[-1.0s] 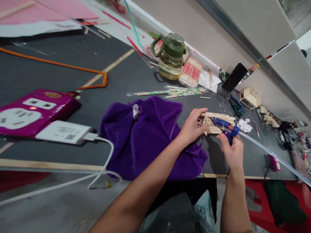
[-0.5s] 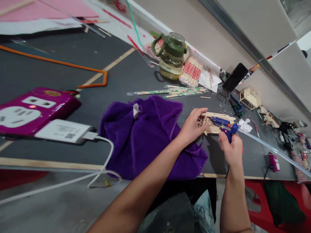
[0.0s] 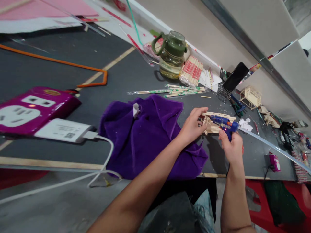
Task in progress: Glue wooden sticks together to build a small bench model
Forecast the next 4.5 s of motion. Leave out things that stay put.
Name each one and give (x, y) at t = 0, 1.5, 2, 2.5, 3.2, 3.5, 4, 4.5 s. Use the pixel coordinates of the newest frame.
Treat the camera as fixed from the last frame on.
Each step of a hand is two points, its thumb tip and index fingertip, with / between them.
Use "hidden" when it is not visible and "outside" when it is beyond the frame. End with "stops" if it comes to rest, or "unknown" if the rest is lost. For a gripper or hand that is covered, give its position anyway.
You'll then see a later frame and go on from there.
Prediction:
unfinished wooden stick bench model: (214, 123) (214, 123) (214, 123) (214, 123) (213, 124) (214, 124) (219, 122) (230, 124)
blue hot glue gun: (226, 124) (227, 123) (229, 123) (231, 122) (225, 122) (229, 121) (239, 121) (249, 121)
left hand: (204, 125)/(209, 111) (204, 125)/(209, 111) (204, 125)/(209, 111) (204, 125)/(210, 110) (205, 126)/(210, 111) (205, 126)/(210, 111) (212, 125)/(214, 108) (224, 126)/(228, 109)

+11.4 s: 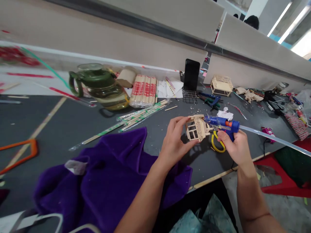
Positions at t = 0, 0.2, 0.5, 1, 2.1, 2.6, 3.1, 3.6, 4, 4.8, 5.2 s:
blue hot glue gun: (225, 125) (220, 126) (218, 126) (219, 127) (216, 135) (218, 136) stops
right hand: (218, 132)/(217, 138) (215, 132)/(213, 130) (213, 132)/(210, 130) (213, 133)/(210, 131) (211, 142)/(212, 140) (212, 142)/(212, 141) (213, 141)/(211, 140) (214, 141)/(211, 138) (215, 142)/(213, 140) stops

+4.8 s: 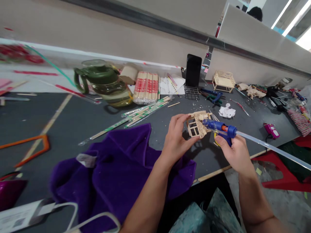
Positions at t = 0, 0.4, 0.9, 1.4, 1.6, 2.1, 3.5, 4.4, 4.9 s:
blue hot glue gun: (223, 129) (223, 131) (224, 132) (223, 132) (224, 133) (223, 132) (225, 137) (225, 140) (224, 142)
right hand: (216, 136)/(214, 133) (217, 138)/(215, 135) (218, 139)/(216, 136) (218, 139)/(216, 136) (217, 140)/(216, 137) (217, 139)/(216, 135) (218, 145)/(217, 142) (218, 148)/(217, 143) (220, 149)/(218, 148)

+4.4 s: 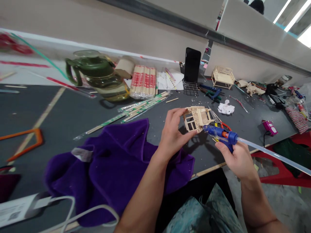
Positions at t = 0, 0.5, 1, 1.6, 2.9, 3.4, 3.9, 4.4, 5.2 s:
unfinished wooden stick bench model: (198, 119) (198, 119) (198, 119) (197, 118) (189, 118) stops
blue hot glue gun: (223, 135) (223, 138) (222, 139) (220, 140) (209, 137) (204, 136) (205, 135) (207, 135) (215, 130)
left hand: (196, 130)/(189, 110) (196, 129)/(189, 110) (196, 129)/(188, 110) (194, 129)/(185, 110) (179, 132)/(171, 119) stops
right hand: (217, 143)/(215, 139) (218, 145)/(216, 143) (217, 146)/(216, 145) (214, 147)/(213, 146) (204, 143)/(200, 152) (200, 142)/(201, 154) (201, 142)/(196, 149) (203, 140)/(202, 148) (211, 134)/(212, 144)

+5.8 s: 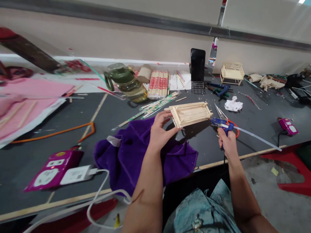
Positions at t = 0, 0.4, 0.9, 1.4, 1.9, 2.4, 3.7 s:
unfinished wooden stick bench model: (190, 114) (190, 114) (190, 114) (188, 113) (182, 112) (175, 116) (170, 119)
blue hot glue gun: (223, 125) (226, 124) (224, 124) (222, 123) (226, 115) (216, 98) (207, 97)
right hand: (219, 128)/(221, 136) (221, 126)/(222, 136) (219, 127)/(219, 134) (218, 126)/(219, 134) (223, 117)/(218, 123) (212, 102)/(213, 109) (205, 101)/(207, 106)

